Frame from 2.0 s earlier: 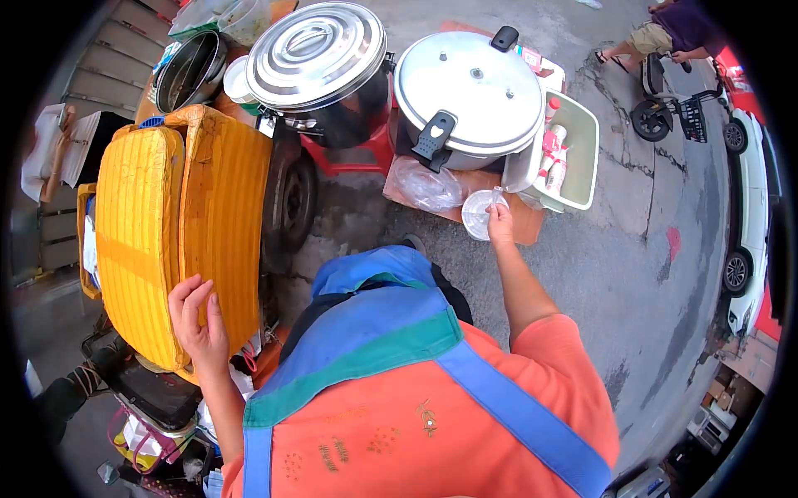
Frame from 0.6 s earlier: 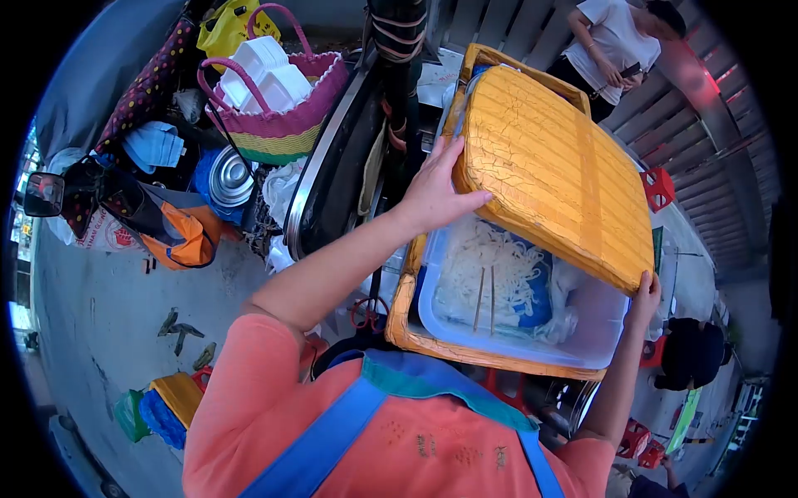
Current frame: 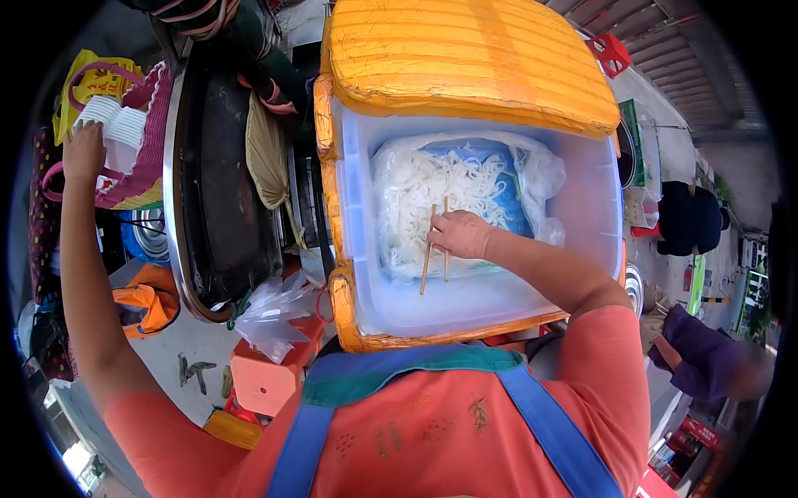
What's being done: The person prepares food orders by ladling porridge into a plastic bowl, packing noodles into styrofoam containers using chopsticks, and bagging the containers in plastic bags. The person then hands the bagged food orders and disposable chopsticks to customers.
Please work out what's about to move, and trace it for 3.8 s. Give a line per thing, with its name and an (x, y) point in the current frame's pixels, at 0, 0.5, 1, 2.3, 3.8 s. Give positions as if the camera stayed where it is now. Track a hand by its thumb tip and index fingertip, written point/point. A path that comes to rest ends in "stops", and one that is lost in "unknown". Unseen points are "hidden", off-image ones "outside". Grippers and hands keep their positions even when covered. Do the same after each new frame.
pair of long wooden chopsticks: (438, 247) (518, 170) (511, 168) (568, 185) (633, 204)
white styrofoam clamshell container: (106, 134) (101, 142) (32, 239) (333, 213) (426, 237)
right hand: (449, 248)/(429, 240) (501, 168)/(499, 169) (505, 155)/(497, 163) (580, 167)/(568, 176) (663, 175)/(641, 187)

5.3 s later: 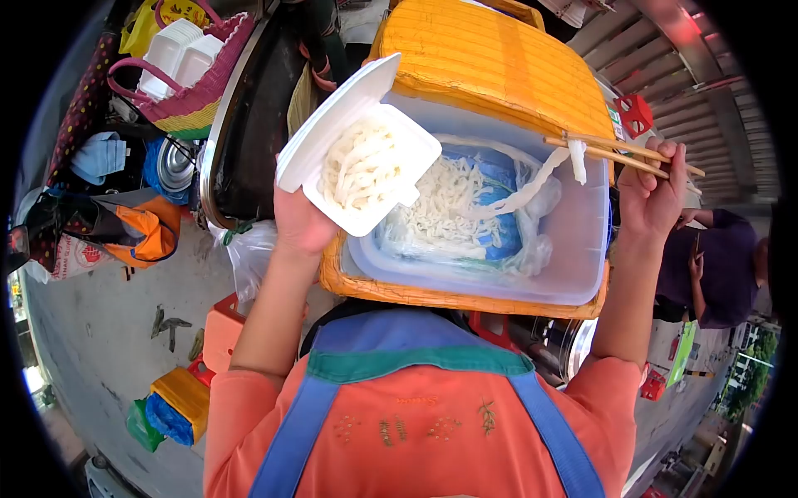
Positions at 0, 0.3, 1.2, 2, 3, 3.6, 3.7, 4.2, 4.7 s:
yellow taped foam box lid: (493, 68) (493, 68) (493, 68) (493, 68) (473, 65) (487, 78) stops
pair of long wooden chopsticks: (623, 153) (614, 116) (589, 150) (620, 81) hidden (566, 157) (516, 175) (454, 190) (499, 169)
white styrofoam clamshell container: (358, 152) (429, 156) (520, 130) (578, 60) (508, 7) outside outside hidden hidden
white styrofoam clamshell container: hidden hidden hidden hidden hidden (172, 65) (186, 54) (175, 59) (105, 152)
left hand: (285, 150)/(339, 128) (355, 130)/(416, 119) (463, 100)/(513, 115) (499, 104)/(487, 123) (465, 96)/(462, 101) (197, 47)/(191, 38) (188, 55)/(192, 43) (155, 41)/(158, 31) (56, 206)/(50, 205)
right hand: (680, 149)/(665, 156) (706, 100)/(679, 106) (571, 143)/(549, 137) (605, 57)/(598, 71) (513, 4)/(529, 12) (615, 132)/(605, 154) (529, 167)/(523, 173) (450, 173)/(449, 177) (502, 161)/(495, 167)

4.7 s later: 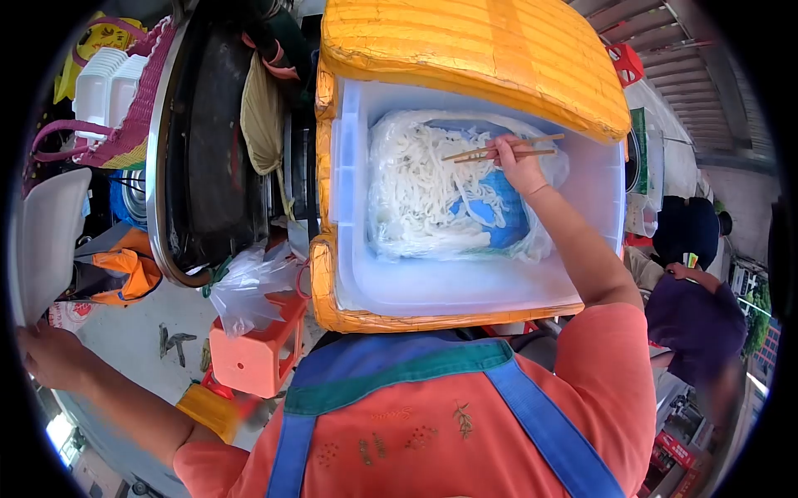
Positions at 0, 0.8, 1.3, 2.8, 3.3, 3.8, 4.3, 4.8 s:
pair of long wooden chopsticks: (501, 149) (521, 164) (602, 209) (690, 230) (531, 170) (599, 188) (741, 417) (474, 257)
white styrofoam clamshell container: (52, 243) (276, 342) (318, 200) (440, 184) (380, 189) (340, 189) (433, 224) (362, 215)
right hand: (505, 141)/(496, 148) (510, 147)/(498, 157) (604, 173)/(586, 178) (706, 199)/(684, 192) (531, 149)/(522, 157) (618, 158)/(608, 170) unknown

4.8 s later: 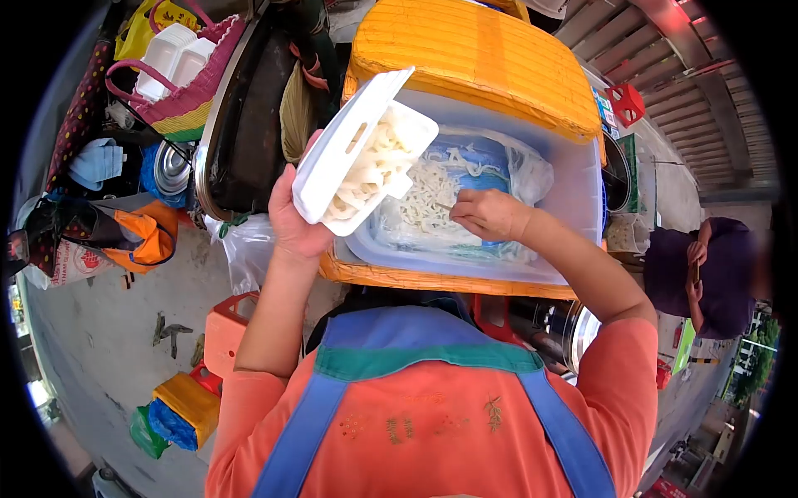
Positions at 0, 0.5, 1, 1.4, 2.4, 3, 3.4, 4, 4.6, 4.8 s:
yellow taped foam box lid: (476, 62) (477, 57) (489, 150) (463, 172) stops
pair of long wooden chopsticks: (451, 208) (429, 214) hidden hidden hidden hidden hidden hidden hidden hidden
white styrofoam clamshell container: (364, 152) (265, 192) (246, 156) (319, 146) (603, 233) (636, 254) (675, 241) (615, 116) stops
white styrofoam clamshell container: hidden hidden hidden hidden hidden hidden hidden (171, 61) (167, 63) (150, 48)
round steel pot lid: hidden hidden (454, 30) (454, 30) (454, 30) (454, 30) (454, 30) (454, 30) (449, 33) outside
white towel with red print: hidden hidden (441, 20) (441, 20) (441, 20) (441, 20) (441, 20) (441, 20) (435, 25) outside
left hand: (288, 164)/(333, 135) (217, 226)/(221, 179) (187, 196)/(202, 145) (270, 156)/(314, 100) (675, 250)/(670, 252) (658, 237)/(655, 231) (585, 153)/(581, 138) (188, 52)/(189, 47) (167, 62)/(169, 54) (124, 57)/(130, 41)
right hand: (464, 218)/(460, 215) (534, 108)/(521, 106) (573, 236)/(561, 224) (571, 300)/(558, 301) (672, 264)/(663, 255) (672, 263)/(666, 256) (682, 268)/(669, 261) (605, 106)/(606, 97) (445, 23)/(447, 7) outside

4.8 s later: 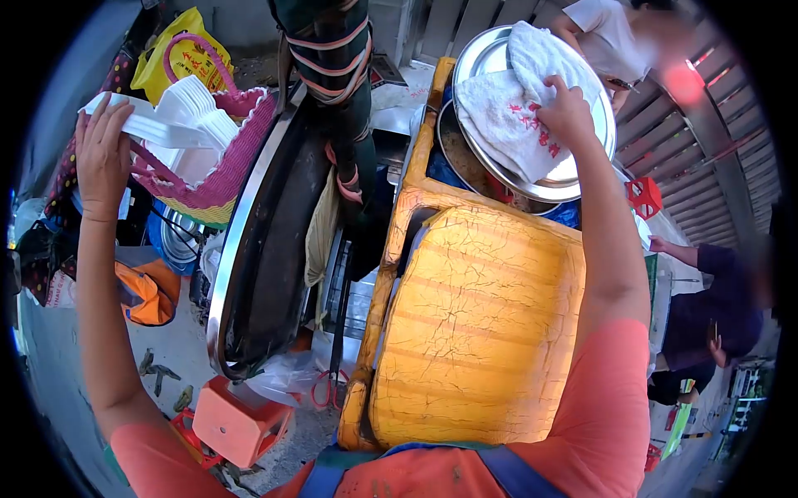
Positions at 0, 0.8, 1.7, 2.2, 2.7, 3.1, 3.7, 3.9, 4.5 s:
white styrofoam clamshell container: (147, 122) (284, 401) (480, 54) (451, 80) (448, 78) (452, 78) (467, 89) (475, 85) (480, 96)
round steel pot lid: (534, 112) (565, 363) (565, 361) (563, 358) (560, 354) stops
white towel with red print: (524, 102) (569, 369) (568, 360) (568, 356) (569, 352) stops
red-handled metal tongs: hidden (495, 175) (495, 175) (495, 175) (495, 175) (495, 175) (526, 147) (587, 161) (532, 170)
left hand: (114, 129)/(122, 106) (222, 365)/(245, 346) (468, 72)/(475, 80) (444, 92)/(449, 96) (443, 91)/(444, 95) (447, 90)/(449, 93) (469, 93)/(468, 94) (471, 94)/(473, 102) (472, 94)/(468, 101)
right hand: (545, 114)/(549, 85) (584, 391)/(595, 358) (585, 392)/(595, 359) unknown

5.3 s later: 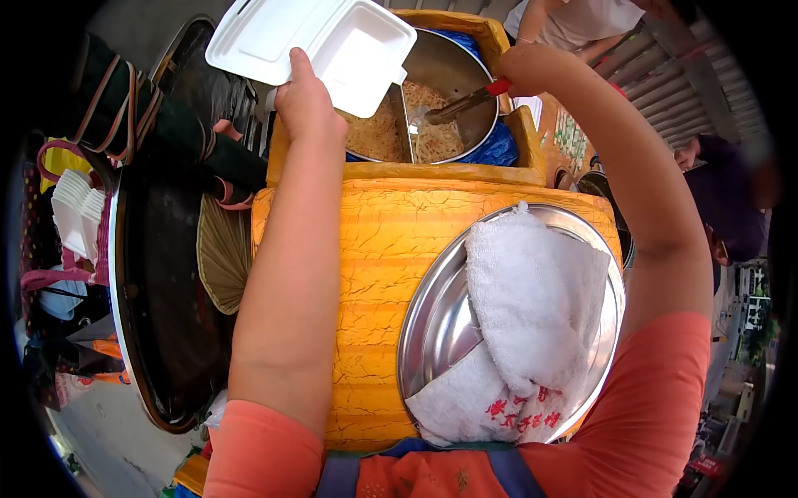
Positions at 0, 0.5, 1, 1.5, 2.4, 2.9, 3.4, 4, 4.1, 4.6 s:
white styrofoam clamshell container: (314, 45) (317, 46) (339, 48) (341, 52) (338, 43) (335, 41) (336, 44) (330, 45) (324, 45) (338, 40)
red-handled metal tongs: (469, 101) (465, 134) (450, 124) (451, 140) outside (466, 125) (443, 108) (472, 104) (489, 85) outside
left hand: (295, 50)/(312, 59) (298, 51)/(312, 55) (312, 48)/(323, 54) (309, 51)/(323, 58) (314, 59)/(345, 51) (301, 60)/(332, 45) (304, 58)/(335, 42) (298, 58)/(330, 42) (296, 59)/(327, 45) (305, 59)/(337, 44)
right hand: (513, 100)/(508, 92) (505, 125)/(502, 120) (469, 129)/(477, 113) (482, 137)/(487, 118) outside (501, 116)/(512, 95) (470, 96)/(471, 88) (513, 99)/(518, 84) (536, 83)/(543, 66) unknown

